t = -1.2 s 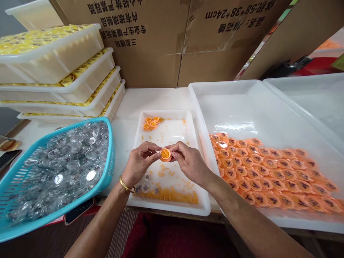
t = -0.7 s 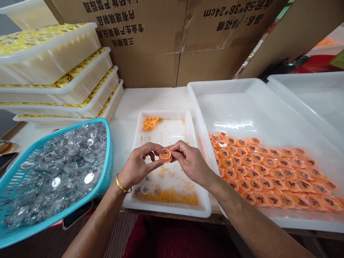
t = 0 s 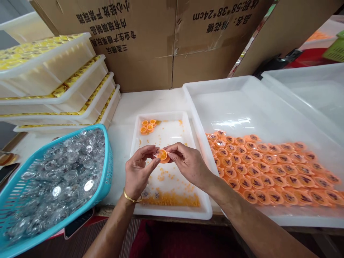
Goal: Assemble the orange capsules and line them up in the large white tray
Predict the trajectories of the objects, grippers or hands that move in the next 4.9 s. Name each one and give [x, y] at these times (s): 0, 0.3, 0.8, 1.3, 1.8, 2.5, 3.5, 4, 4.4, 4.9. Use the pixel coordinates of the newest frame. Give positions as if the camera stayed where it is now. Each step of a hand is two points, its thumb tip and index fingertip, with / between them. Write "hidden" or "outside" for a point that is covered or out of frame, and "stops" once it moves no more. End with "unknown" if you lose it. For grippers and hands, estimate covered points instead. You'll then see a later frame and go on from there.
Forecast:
orange round capsule: [163, 155] [164, 155] [166, 153] [169, 152] [168, 148] [172, 152] hidden hidden hidden [280, 138]
left hand: [160, 159]/[155, 148] [157, 159]/[152, 145] [163, 159]/[160, 147] [167, 159]/[168, 148] [169, 153]/[167, 149] [169, 157]/[167, 154] [165, 167]/[162, 158] [163, 165]/[161, 159] [139, 155]/[144, 152] [140, 172]/[143, 174]
right hand: [169, 153]/[166, 154] [170, 153]/[166, 154] [170, 153]/[167, 154] [169, 151]/[168, 147] [170, 151]/[167, 143] [169, 152]/[165, 145] [276, 130]/[276, 126] [285, 136]/[278, 134] [252, 121]/[250, 122] [154, 134]/[153, 128]

